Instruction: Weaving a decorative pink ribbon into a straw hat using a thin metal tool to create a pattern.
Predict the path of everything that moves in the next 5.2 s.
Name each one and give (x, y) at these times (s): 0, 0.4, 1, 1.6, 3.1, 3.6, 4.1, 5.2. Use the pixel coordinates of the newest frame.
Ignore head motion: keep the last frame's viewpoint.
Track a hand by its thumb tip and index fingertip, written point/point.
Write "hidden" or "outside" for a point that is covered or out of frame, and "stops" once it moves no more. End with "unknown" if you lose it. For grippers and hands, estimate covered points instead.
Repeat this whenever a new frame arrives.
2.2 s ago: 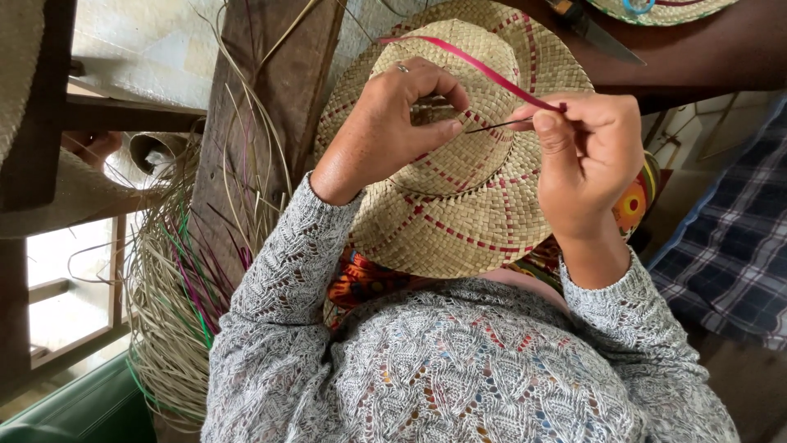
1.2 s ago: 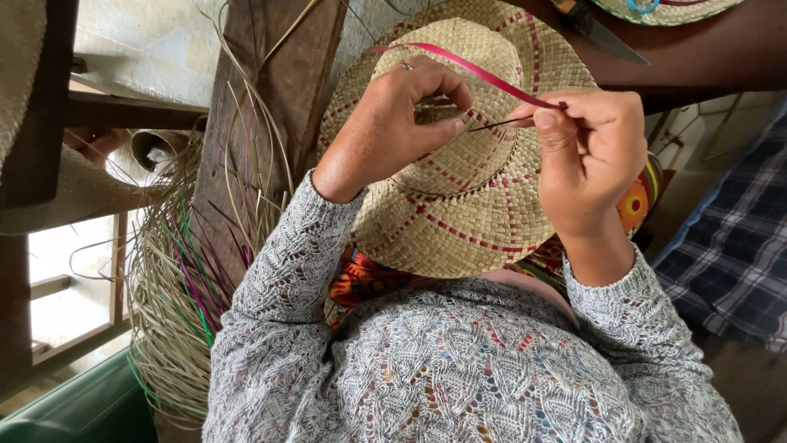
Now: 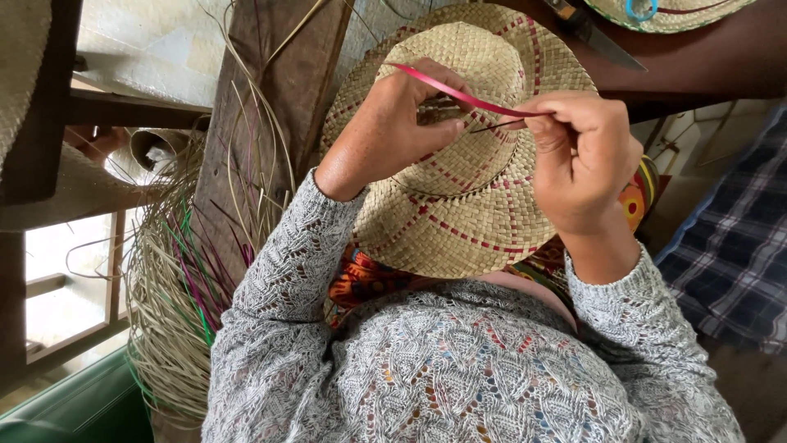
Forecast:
straw hat with pink stitched lines: (460, 143) (460, 141) (455, 143) (446, 142) (430, 144) (423, 142) (448, 141) (452, 141)
pink ribbon strip: (467, 97) (480, 78) (472, 83) (483, 54) (487, 52) (487, 48) (524, 38) (472, 98)
thin metal needle tool: (499, 126) (500, 122) (498, 122) (497, 115) (499, 119) (502, 119) (522, 117) (500, 129)
left hand: (461, 123)/(469, 102) (463, 121)/(470, 112) (461, 121)/(468, 116) (445, 108)/(472, 114) (392, 95)/(410, 94) (435, 124)/(458, 111) (466, 123)/(467, 109) (465, 125)/(459, 115)
right hand: (542, 116)/(550, 109) (548, 106)/(554, 97) (550, 110)/(560, 107) (551, 86)/(561, 79) (554, 92)/(567, 89) (559, 92)/(571, 95) (585, 103)/(585, 104) (546, 129)/(537, 115)

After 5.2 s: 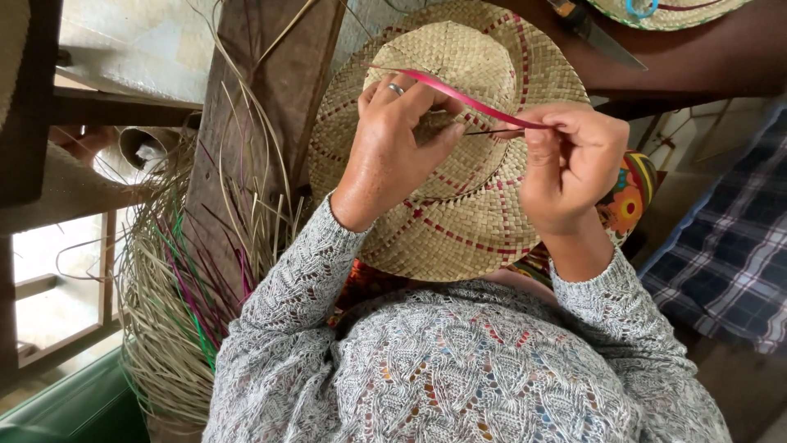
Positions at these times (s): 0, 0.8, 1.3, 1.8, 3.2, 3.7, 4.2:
straw hat with pink stitched lines: (448, 143) (447, 142) (412, 147) (415, 148) (433, 142) (431, 145) (427, 146)
pink ribbon strip: (467, 100) (468, 87) (474, 55) (477, 44) (476, 81) (468, 77) (471, 75)
thin metal needle tool: (496, 132) (495, 124) (490, 119) (489, 115) (497, 123) stops
left hand: (460, 126)/(454, 116) (452, 113)/(456, 110) (351, 89)/(381, 84) (364, 118)/(383, 100) (365, 114)/(381, 92) (358, 117)/(380, 91) (357, 123)/(383, 95)
right hand: (542, 132)/(533, 116) (539, 112)/(538, 99) (539, 86)/(562, 92) (533, 82)/(559, 89) (536, 110)/(518, 108) (537, 112)/(552, 99) (539, 111)/(556, 100)

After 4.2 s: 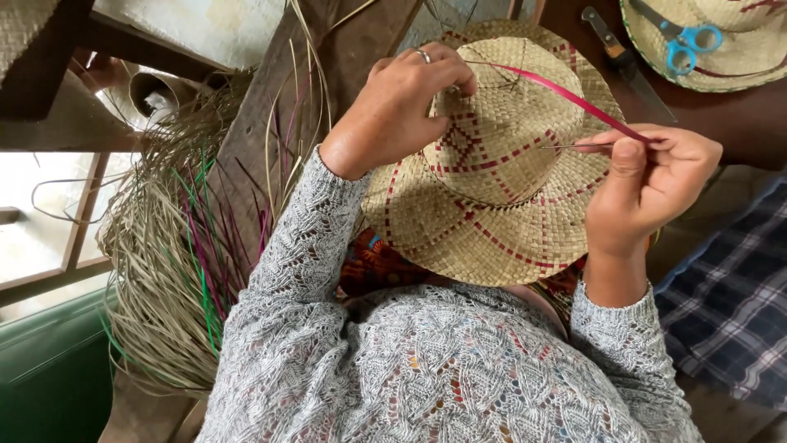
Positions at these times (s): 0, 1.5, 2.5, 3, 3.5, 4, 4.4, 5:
pink ribbon strip: (566, 94) (562, 99) (565, 103) (554, 105) (567, 89) (563, 78) (568, 87) (543, 105)
left hand: (429, 116)/(464, 95) (428, 111)/(486, 85) (517, 142)/(539, 131) (523, 130)/(536, 122) (508, 109)/(511, 103) (519, 105)/(502, 117) (527, 114)/(521, 117) (535, 145)/(532, 124)
right hand: (633, 140)/(638, 134) (615, 148)/(636, 148) (627, 142)/(637, 135) (623, 140)/(632, 134) (619, 132)/(640, 129) (611, 131)/(637, 131) (623, 141)/(643, 135) (621, 146)/(628, 140)

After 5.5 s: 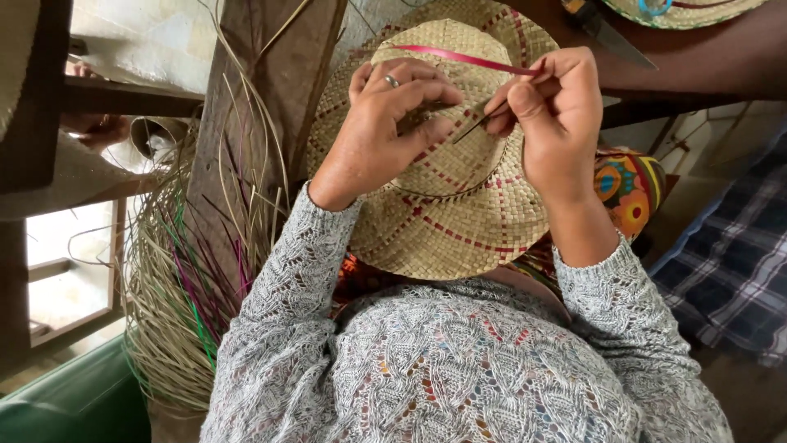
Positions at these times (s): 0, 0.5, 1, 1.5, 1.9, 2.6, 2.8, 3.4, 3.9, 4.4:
straw hat with pink stitched lines: (443, 138) (445, 135) (444, 134) (447, 133) (448, 135) (446, 138) (448, 135) (459, 134) stops
pink ribbon strip: (467, 59) (485, 70) (461, 68) (468, 48) (464, 55) (454, 80) (454, 75) (470, 50) (470, 52) (486, 38)
thin metal needle tool: (480, 122) (495, 118) (481, 112) (487, 112) (487, 116) (483, 117) stops
left hand: (455, 125)/(457, 103) (453, 123)/(459, 101) (450, 143)/(459, 99) (456, 143)/(462, 104) (459, 134)/(462, 104) (446, 119)/(459, 102) (448, 119)/(461, 104) (445, 116)/(457, 101) (447, 117)/(460, 101) (458, 131)/(455, 104)
right hand: (520, 83)/(536, 81) (549, 99)/(560, 95) (528, 84)/(532, 80) (519, 66)/(537, 70) (511, 73)/(533, 78) (518, 88)/(530, 87) (512, 81)/(529, 86) (503, 82)/(520, 78) (520, 66)/(510, 86) (515, 70)/(522, 74)

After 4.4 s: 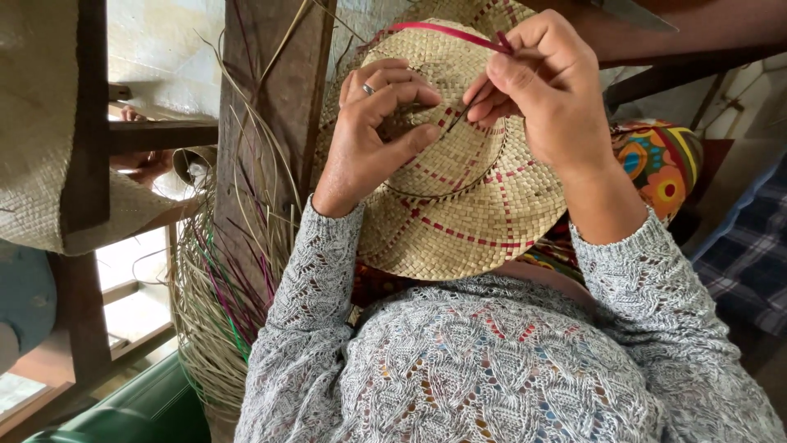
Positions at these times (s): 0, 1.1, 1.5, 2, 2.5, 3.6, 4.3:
straw hat with pink stitched lines: (448, 133) (419, 148) (441, 138) stops
pink ribbon strip: (455, 33) (441, 68) (439, 73) (457, 48) (457, 50) (454, 55) (451, 62)
thin metal needle tool: (461, 116) (469, 125) (464, 118) (479, 106) (478, 102) (476, 108) (476, 108)
left hand: (441, 130)/(437, 103) (437, 126)/(437, 106) (442, 136)/(440, 101) (437, 132)/(439, 103) (444, 118)/(439, 103) (435, 118)/(439, 102) (429, 112)/(437, 99)
right hand: (489, 61)/(499, 63) (492, 88)/(513, 79) (483, 89)/(502, 85) (510, 67)/(531, 61) (508, 63)/(532, 60) (505, 68)/(531, 67) (504, 69)/(530, 67)

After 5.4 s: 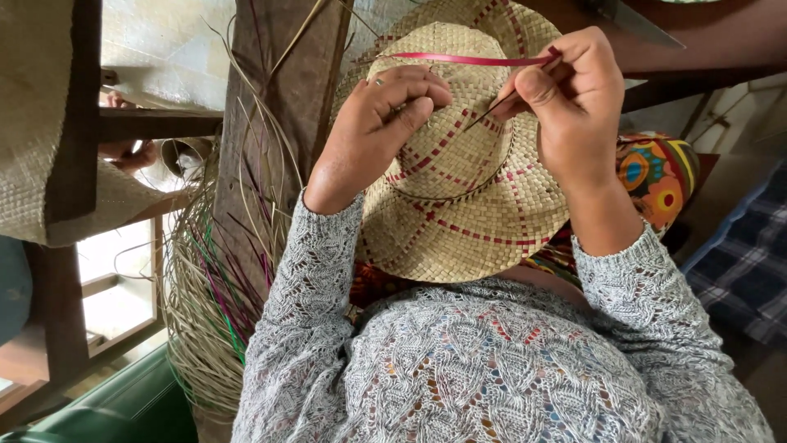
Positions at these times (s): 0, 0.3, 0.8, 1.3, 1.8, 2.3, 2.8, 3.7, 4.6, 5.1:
straw hat with pink stitched lines: (453, 138) (455, 137) (468, 134) (465, 132) (467, 137) (458, 138) (467, 141) (451, 143) (473, 158) (470, 151)
pink ribbon strip: (470, 60) (465, 73) (466, 57) (458, 59) (458, 74) (453, 51) (456, 68) (522, 40) (491, 108) (484, 100)
thin metal needle tool: (489, 111) (487, 111) (484, 108) (480, 116) (476, 113) (488, 105) (461, 145) (454, 158) (453, 220) (418, 192)
left hand: (431, 102)/(451, 102) (431, 101)/(450, 100) (436, 103)/(452, 98) (455, 139)/(456, 104) (451, 125)/(451, 101) (447, 160)/(457, 102) (447, 129)/(449, 109) (433, 188)/(424, 196) (443, 227)/(450, 226) (417, 165)/(439, 154)
right hand: (522, 70)/(547, 71) (519, 74)/(533, 71) (504, 64)/(526, 67) (496, 68)/(514, 76) (503, 74)/(513, 76) (513, 62)/(522, 72) (500, 102)/(509, 104) (479, 107)/(487, 103) (450, 232)/(447, 221) (418, 215)/(420, 212)

